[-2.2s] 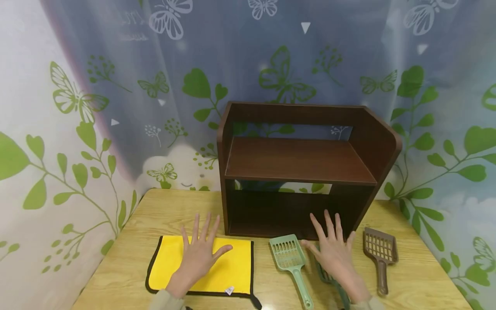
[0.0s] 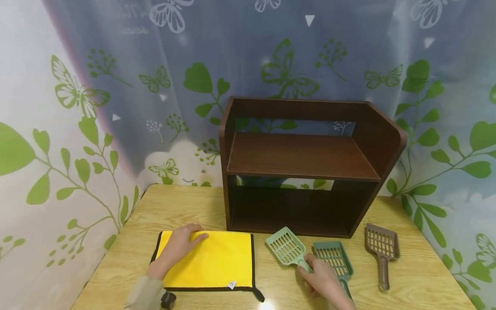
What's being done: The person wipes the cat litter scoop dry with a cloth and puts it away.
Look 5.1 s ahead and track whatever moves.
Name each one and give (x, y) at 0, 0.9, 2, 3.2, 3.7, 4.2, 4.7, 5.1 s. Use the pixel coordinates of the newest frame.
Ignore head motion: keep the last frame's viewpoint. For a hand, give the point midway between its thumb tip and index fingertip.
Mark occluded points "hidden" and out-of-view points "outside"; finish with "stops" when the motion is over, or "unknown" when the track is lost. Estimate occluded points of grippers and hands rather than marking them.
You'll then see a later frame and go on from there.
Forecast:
yellow cloth with black trim: (205, 260) (203, 243) (218, 239) (225, 219) (235, 218) (232, 220) (232, 228) (231, 229)
light green litter scoop: (293, 254) (293, 232) (291, 224) (278, 232) (278, 231) (274, 233) (274, 233) (277, 229)
left hand: (209, 231) (203, 211) (212, 207) (256, 205) (277, 219) (274, 217) (261, 204) (260, 206)
right hand: (296, 262) (298, 239) (298, 229) (285, 237) (281, 236) (278, 238) (280, 237) (284, 233)

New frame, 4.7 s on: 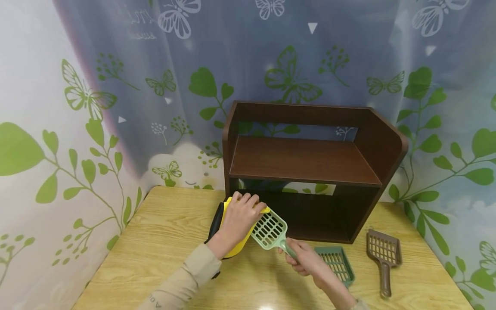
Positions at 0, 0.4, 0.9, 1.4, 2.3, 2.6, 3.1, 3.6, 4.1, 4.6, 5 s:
yellow cloth with black trim: (234, 230) (233, 231) (229, 229) (237, 224) (241, 226) (236, 224) (227, 238) (236, 248) (245, 247) (243, 249) (241, 250)
light green litter scoop: (275, 236) (279, 232) (279, 233) (276, 234) (282, 229) (279, 233) (284, 233) (285, 231) (277, 237) stops
left hand: (263, 207) (261, 209) (259, 205) (270, 210) (275, 233) (268, 233) (257, 225) (250, 212) (256, 206) stops
right hand: (281, 240) (285, 236) (285, 238) (279, 236) (286, 231) (285, 234) (292, 236) (293, 236) (286, 243) (288, 244) (288, 240)

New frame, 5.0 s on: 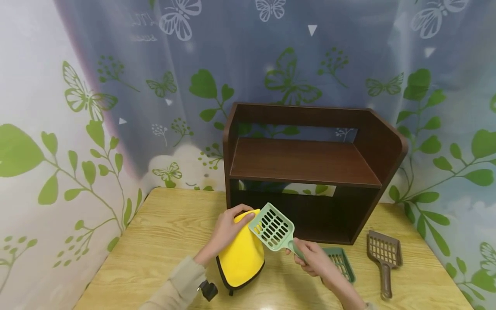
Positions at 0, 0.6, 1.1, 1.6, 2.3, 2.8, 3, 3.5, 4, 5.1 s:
yellow cloth with black trim: (241, 251) (238, 243) (251, 241) (245, 241) (248, 245) (258, 243) (263, 239) (270, 255) (273, 258) (254, 243)
light green litter scoop: (279, 235) (277, 249) (267, 258) (273, 257) (284, 246) (292, 231) (292, 231) (298, 221) (295, 219) (291, 226)
left hand: (255, 210) (266, 211) (284, 229) (276, 224) (264, 208) (264, 204) (265, 203) (280, 218) (276, 220) (255, 205)
right hand: (288, 241) (288, 249) (280, 253) (287, 253) (295, 251) (296, 240) (293, 238) (297, 229) (294, 227) (296, 234)

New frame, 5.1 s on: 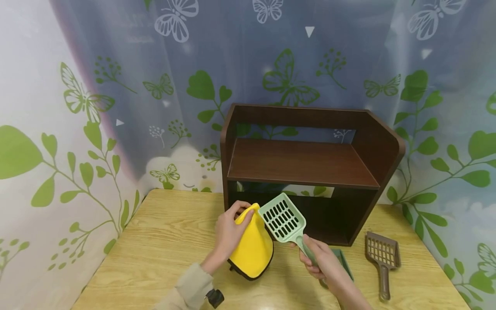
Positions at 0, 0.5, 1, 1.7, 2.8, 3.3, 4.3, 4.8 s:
yellow cloth with black trim: (252, 245) (247, 249) (242, 251) (238, 250) (237, 250) (239, 250) (243, 252) (246, 251)
light green litter scoop: (289, 227) (285, 203) (277, 166) (258, 149) stops
left hand: (253, 206) (251, 212) (247, 214) (243, 213) (242, 213) (244, 214) (248, 217) (251, 217)
right hand: (294, 236) (294, 212) (282, 178) (258, 156) (275, 148) (305, 171) (342, 251) (348, 282)

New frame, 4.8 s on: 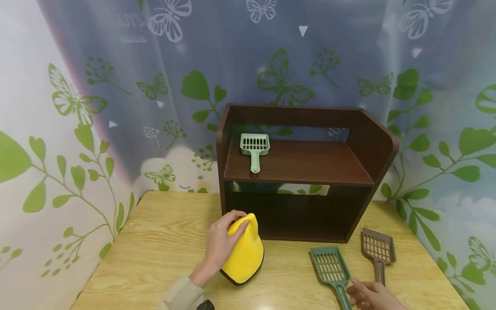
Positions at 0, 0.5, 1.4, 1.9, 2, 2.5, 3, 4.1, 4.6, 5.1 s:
yellow cloth with black trim: (243, 251) (241, 249) (239, 248) (234, 239) (234, 233) (242, 221) (236, 223) (232, 228) (240, 227) (243, 225)
dark green litter scoop: (332, 274) (333, 272) (313, 251) (290, 243) (285, 243) (277, 237) (273, 239) (278, 239) (276, 240) (280, 235)
left hand: (248, 216) (250, 216) (247, 214) (254, 210) (258, 209) (278, 224) (270, 221) (259, 208) (275, 222) (277, 234)
right hand: (345, 279) (336, 277) (316, 254) (295, 246) (291, 246) (280, 241) (277, 243) (283, 243) (277, 243) (283, 238)

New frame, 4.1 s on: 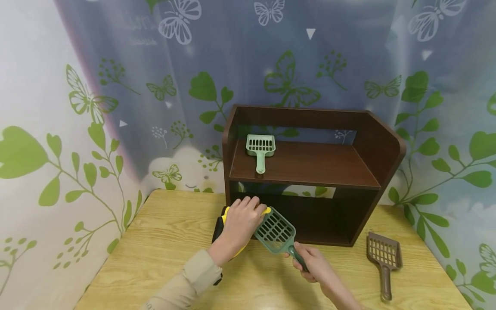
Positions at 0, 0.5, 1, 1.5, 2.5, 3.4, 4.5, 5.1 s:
yellow cloth with black trim: (236, 227) (244, 227) (248, 225) (236, 230) (250, 248) (246, 247) (259, 240) (249, 242)
dark green litter scoop: (282, 239) (280, 240) (284, 236) (287, 240) (281, 239) (278, 242) (268, 256) (289, 236)
left hand: (264, 208) (279, 223) (282, 235) (265, 235) (260, 207) (258, 208) (279, 224) (262, 207)
right hand: (287, 244) (282, 244) (288, 239) (292, 243) (288, 246) (289, 248) (282, 253) (299, 241)

